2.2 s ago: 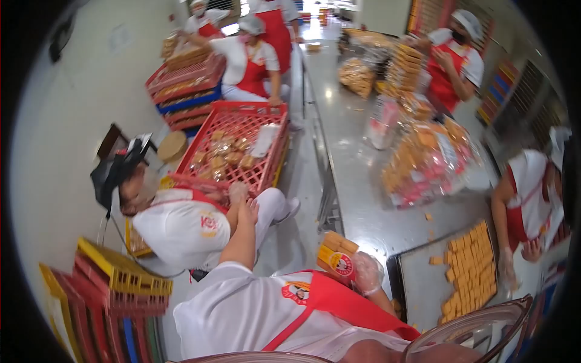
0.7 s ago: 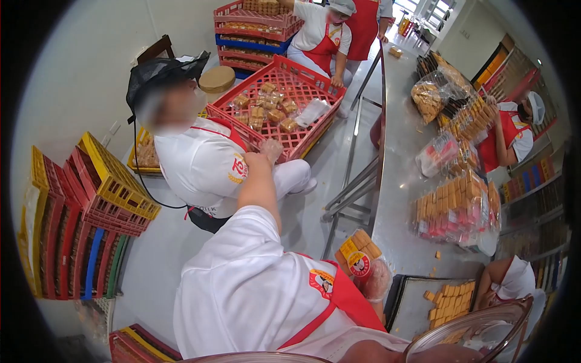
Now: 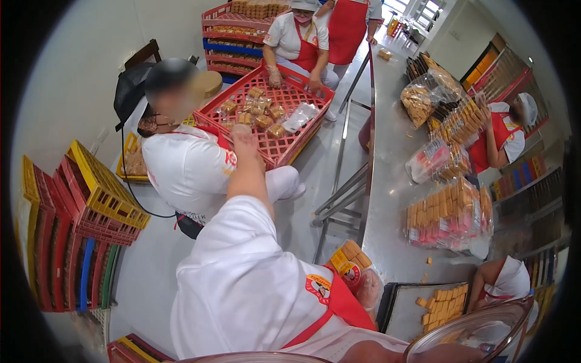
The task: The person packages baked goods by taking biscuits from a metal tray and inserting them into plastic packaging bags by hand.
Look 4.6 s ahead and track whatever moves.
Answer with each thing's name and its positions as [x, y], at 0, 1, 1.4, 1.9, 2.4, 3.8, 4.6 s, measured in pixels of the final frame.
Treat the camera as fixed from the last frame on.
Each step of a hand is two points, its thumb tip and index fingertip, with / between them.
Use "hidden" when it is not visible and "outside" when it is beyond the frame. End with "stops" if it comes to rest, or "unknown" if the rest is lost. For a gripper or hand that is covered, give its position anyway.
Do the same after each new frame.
labeled plastic pack of biscuits: [350, 263] [352, 264] [351, 264] [408, 260] [401, 297] [381, 273] [362, 269]
left hand: [249, 132]/[241, 132] [281, 242]/[285, 242] [307, 236]/[307, 239] [409, 256]/[420, 228] [401, 283]/[406, 280] [381, 259]/[384, 254] [361, 256]/[363, 252]
right hand: [363, 273]/[359, 280] [358, 274]/[364, 282] [364, 274]/[362, 282] [419, 275]/[424, 267] [421, 296]/[419, 287] [422, 306]/[424, 304] [417, 307]/[421, 307]

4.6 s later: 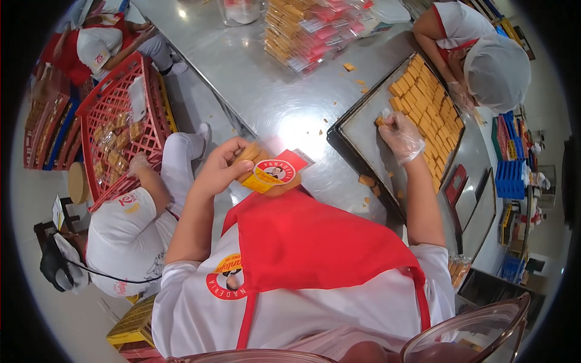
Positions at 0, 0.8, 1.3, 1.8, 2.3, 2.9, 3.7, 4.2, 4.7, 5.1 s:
labeled plastic pack of biscuits: [271, 171] [264, 169] [260, 162] [269, 163] [286, 178] [291, 186] [293, 191] [299, 190] stops
small golden biscuit piece: hidden [401, 150] [401, 150] [380, 135] [299, 148] [297, 163] hidden hidden hidden hidden
left hand: [251, 164]/[253, 154] [242, 157]/[243, 145] [240, 156]/[243, 144] [247, 157]/[250, 140] [263, 173]/[265, 154] [275, 183]/[277, 159] [289, 183]/[299, 168] [296, 196]/[299, 175] [292, 191]/[293, 176] [294, 188]/[295, 177]
right hand: [385, 128]/[390, 124] [410, 147]/[414, 149] [404, 148]/[410, 142] [384, 142]/[384, 131] [327, 153]/[320, 143] [325, 168]/[320, 165] [310, 169]/[305, 162] [318, 171]/[315, 161] [314, 168]/[311, 163] [315, 168]/[307, 157]

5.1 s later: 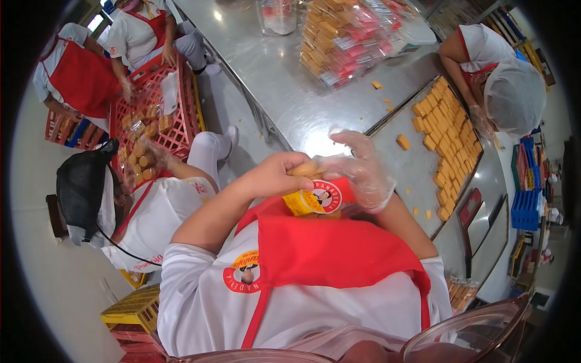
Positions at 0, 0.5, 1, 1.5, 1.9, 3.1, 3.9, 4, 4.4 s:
labeled plastic pack of biscuits: [318, 191] [318, 195] [314, 194] [328, 167] [324, 158] [315, 149] [355, 144] [393, 148] [508, 263]
left hand: [314, 189]/[316, 179] [316, 193]/[317, 182] [313, 179]/[325, 161] [301, 163]/[312, 122] [318, 155]/[311, 113] [305, 157]/[285, 103] [274, 117]/[272, 99] [279, 122]/[283, 108] [312, 108]/[318, 100]
right hand: [335, 173]/[329, 161] [341, 188]/[329, 175] [337, 183]/[325, 169] [365, 148]/[348, 140] [362, 145]/[348, 133] [347, 166]/[339, 156] [394, 142]/[382, 141] [436, 154]/[422, 154] [498, 289]/[500, 276]

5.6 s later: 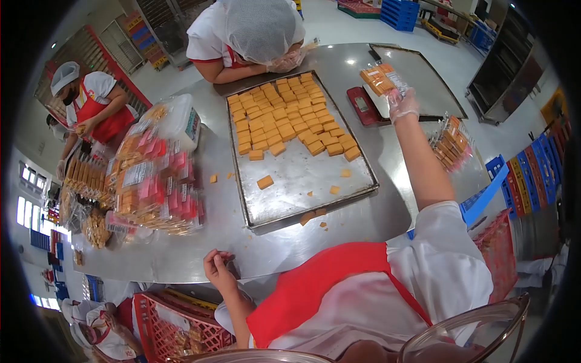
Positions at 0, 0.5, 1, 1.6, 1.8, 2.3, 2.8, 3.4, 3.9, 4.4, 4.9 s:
labeled plastic pack of biscuits: [383, 83] [389, 101] [389, 101] [387, 100] [387, 100] [317, 96] [116, 190] [126, 191] stops
left hand: [217, 256]/[217, 251] [218, 256]/[218, 251] [217, 258]/[216, 253] [217, 257]/[216, 253] [218, 256]/[218, 252] [192, 267]/[194, 261] [101, 240]/[96, 233] [101, 256]/[101, 242] unknown
right hand: [411, 88]/[402, 88] [415, 135]/[403, 143] [414, 136]/[410, 140] [407, 111]/[395, 120] [404, 111]/[396, 111] [352, 87]/[344, 90] [122, 176]/[123, 183] [145, 183]/[159, 195] [300, 162]/[303, 167] [329, 164]/[330, 158] [323, 151]/[325, 145]

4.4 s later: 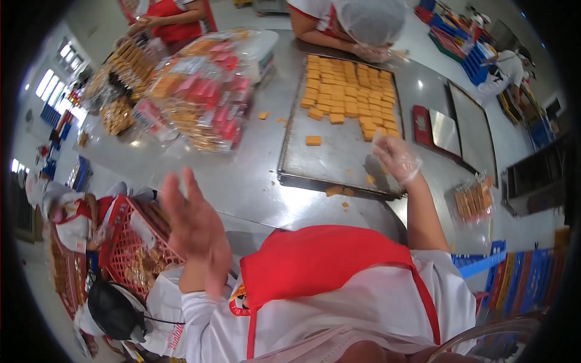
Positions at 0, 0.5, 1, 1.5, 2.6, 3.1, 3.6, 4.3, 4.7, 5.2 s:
small stack of biscuits: [370, 136] [369, 135] [375, 146] [358, 157] [360, 163] [363, 161] [364, 159] [412, 134] [404, 142] [400, 142]
left hand: [211, 292]/[165, 225] [222, 180]/[219, 168] [225, 182]/[224, 174] [232, 184]/[232, 179] [290, 268]/[287, 261] [257, 267]/[253, 268] [268, 254]/[263, 252] [188, 234]/[186, 231] [128, 135]/[126, 131] [140, 108]/[139, 103]
right hand: [378, 151]/[381, 146] [377, 138]/[380, 135] [380, 154]/[380, 148] [360, 160]/[364, 150] [363, 165]/[364, 151] [364, 162]/[367, 150] [366, 161]/[368, 150] [411, 138]/[413, 127] [406, 148]/[409, 137] [405, 152]/[407, 139]

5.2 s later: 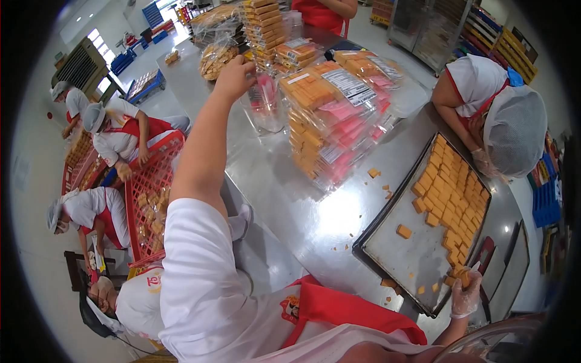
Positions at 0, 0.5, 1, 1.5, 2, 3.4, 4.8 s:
small stack of biscuits: [464, 279] [463, 285] [485, 276] [454, 262] [451, 265] [413, 262] [339, 271]
empty clear printed plastic bag: [261, 95] [255, 79] [290, 240] [304, 220] [299, 218] [302, 235] [337, 285]
left hand: [252, 78]/[253, 71] [231, 54]/[236, 50] [295, 214]/[299, 210] [325, 231]/[329, 222] [324, 234]/[327, 227] [331, 243]/[329, 239] [347, 256]/[345, 258]
right hand: [460, 285]/[469, 276] [459, 289]/[470, 283] [481, 277]/[489, 274] [449, 265]/[459, 258] [448, 269]/[455, 261] [409, 271]/[419, 257] [350, 283]/[339, 275]

